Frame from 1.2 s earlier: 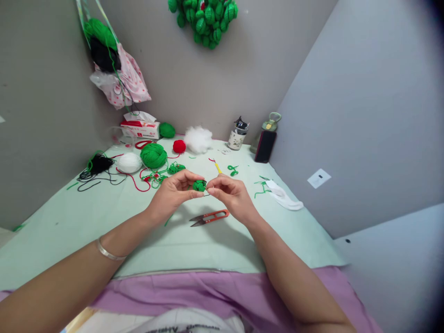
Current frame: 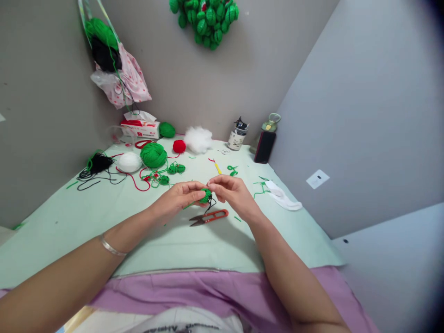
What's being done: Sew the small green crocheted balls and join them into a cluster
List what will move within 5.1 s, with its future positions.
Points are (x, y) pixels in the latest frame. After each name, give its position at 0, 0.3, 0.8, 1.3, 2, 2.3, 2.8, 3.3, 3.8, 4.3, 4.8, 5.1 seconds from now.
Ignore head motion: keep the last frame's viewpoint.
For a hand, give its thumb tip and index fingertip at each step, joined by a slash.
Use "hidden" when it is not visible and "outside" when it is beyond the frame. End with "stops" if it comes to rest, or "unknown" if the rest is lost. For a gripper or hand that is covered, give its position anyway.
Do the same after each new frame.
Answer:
small green crocheted ball: (206, 195) (209, 202) (203, 202) (194, 189) (195, 187) (195, 187) (199, 193) (198, 191) (194, 190) (180, 169) (182, 173) (183, 174)
red thread snips: (210, 217) (210, 217) (210, 217) (210, 217) (212, 189) (209, 184) (206, 188) (213, 184) (236, 183) stops
black yarn strand: (211, 203) (219, 187) (226, 190) (211, 180) (198, 180) (198, 180) (200, 183) (197, 180) (203, 186) (200, 173) (198, 192) (195, 193)
thin sewing needle: (209, 184) (226, 175) hidden hidden hidden hidden hidden hidden hidden hidden hidden (200, 191)
left hand: (207, 192)/(211, 192) (212, 199)/(213, 198) (208, 194)/(207, 201) (196, 183)/(203, 181) (198, 189)/(202, 176) (199, 189)/(202, 174) (202, 195)/(206, 178) (200, 193)/(204, 174) (195, 186)/(205, 173) (181, 163)/(186, 161) (197, 187)/(199, 182) (197, 190)/(196, 196)
right hand: (210, 183)/(209, 187) (227, 170)/(228, 171) (242, 162)/(247, 169) (231, 171)/(233, 167) (216, 197)/(213, 195) (210, 187)/(212, 192) (207, 191)/(210, 194) (215, 186)/(216, 192) (200, 195)/(197, 193) (212, 179)/(213, 185) (199, 198)/(197, 205) (202, 193)/(202, 198)

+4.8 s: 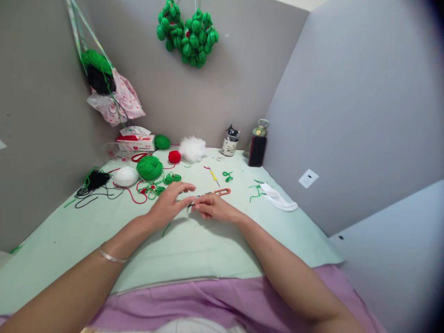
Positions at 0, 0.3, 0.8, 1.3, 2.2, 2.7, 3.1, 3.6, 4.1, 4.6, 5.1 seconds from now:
small green crocheted ball: (177, 183) (179, 185) (179, 185) (179, 185) (179, 185) (179, 185) (179, 185) (180, 184) (181, 184) (175, 179) (196, 211)
black yarn strand: (194, 201) (191, 202) (191, 186) hidden hidden hidden hidden hidden hidden hidden hidden
thin sewing needle: hidden (196, 200) (204, 189) (201, 193) (196, 201) (196, 202) hidden hidden hidden hidden hidden
left hand: (193, 196)/(194, 191) (193, 199)/(193, 205) (174, 181)/(174, 185) (116, 154)/(114, 160) (196, 201)/(196, 207) (196, 201)/(195, 206) (170, 175)/(171, 177) (182, 194)/(188, 190) (182, 178)/(185, 175) (177, 181)/(178, 176) (199, 193)/(199, 209)
right hand: (195, 207)/(194, 213) (198, 201)/(198, 206) (206, 193)/(205, 197) (206, 193)/(206, 196) (197, 204)/(197, 205) (197, 205)/(198, 207) (199, 201)/(200, 203) (225, 182)/(223, 183) (203, 184)/(202, 186) (203, 191)/(205, 196) (202, 193)/(204, 199)

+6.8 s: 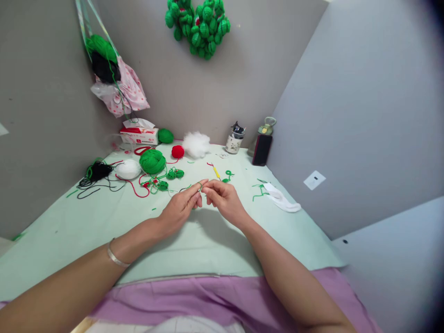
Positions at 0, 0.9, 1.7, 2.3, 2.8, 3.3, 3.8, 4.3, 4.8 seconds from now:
left hand: (199, 194)/(207, 183) (200, 194)/(209, 189) (199, 197)/(206, 190) (198, 194)/(205, 189) (199, 188)/(196, 191) (198, 189)/(195, 194) (193, 189)/(189, 192) (193, 185)/(188, 185) (200, 194)/(203, 188)

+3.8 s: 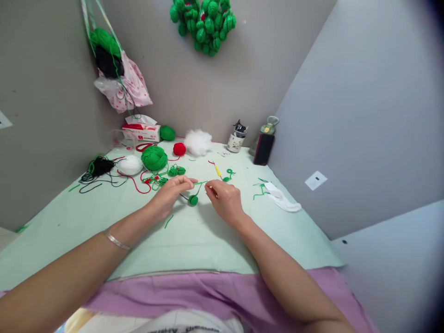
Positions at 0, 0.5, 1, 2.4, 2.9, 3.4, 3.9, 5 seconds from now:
small green crocheted ball: (193, 200) (199, 199) (198, 200) hidden hidden (192, 205) (200, 205) (203, 198)
green crocheted leaf with loop stem: (228, 175) (228, 175) (228, 175) (228, 175) (223, 175) (194, 186) (191, 185) (203, 179)
left hand: (194, 186)/(191, 189) (194, 183)/(190, 182) (201, 192)/(205, 186) (204, 191)/(205, 192) (205, 192)/(206, 194) (200, 184)/(199, 178) (203, 184)/(195, 185) (206, 192)/(207, 190)
right hand: (209, 186)/(206, 190) (207, 185)/(207, 188) (207, 183)/(209, 186) (234, 170)/(227, 171) (232, 177)/(227, 177) (206, 182)/(207, 186) (194, 191)/(201, 189) (207, 178)/(209, 185)

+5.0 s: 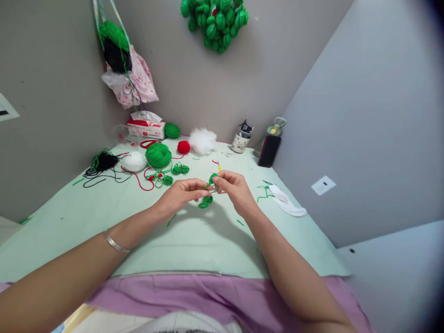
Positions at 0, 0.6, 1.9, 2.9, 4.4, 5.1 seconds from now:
small green crocheted ball: (207, 199) (209, 199) (203, 205) (198, 211) (200, 208) (206, 214)
green crocheted leaf with loop stem: (212, 180) (214, 179) (205, 181) (205, 183) (208, 183) (205, 192)
thin sewing needle: hidden (214, 188) (217, 174) (211, 180) hidden hidden
left hand: (211, 192)/(212, 190) (210, 189)/(210, 192) (205, 186)/(206, 191) stops
right hand: (213, 178)/(214, 185) (214, 177)/(217, 186) (217, 176)/(217, 177) (212, 181)/(212, 182) (211, 182)/(211, 184) (205, 188)/(200, 185)

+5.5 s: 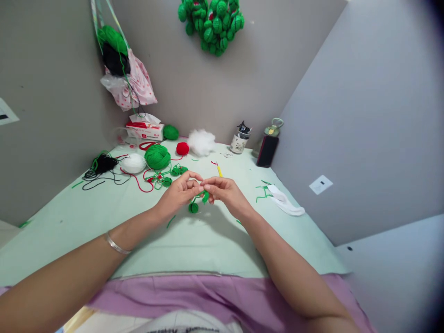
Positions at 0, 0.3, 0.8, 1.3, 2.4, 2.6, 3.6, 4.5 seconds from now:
small green crocheted ball: (194, 208) (194, 207) (205, 208) (206, 212) (205, 192) (203, 187) (194, 176) (197, 178)
green crocheted leaf with loop stem: (205, 196) (205, 199) (199, 206) (201, 211) (198, 188) (191, 196) (198, 186) (195, 188)
thin sewing needle: hidden hidden (221, 173) hidden (225, 166) (227, 165) (204, 197) (208, 181)
left hand: (206, 187)/(203, 183) (208, 187)/(201, 189) (211, 195)/(206, 202) (212, 202)/(207, 209) (207, 196)/(208, 184) (204, 183)/(207, 186) (198, 181)/(200, 171) (199, 178)/(205, 174)
right hand: (204, 187)/(201, 186) (204, 189)/(204, 191) (220, 173)/(221, 178) (217, 174)/(217, 185) (226, 172)/(227, 166) (226, 171)/(225, 165) (205, 200)/(204, 201) (212, 182)/(209, 184)

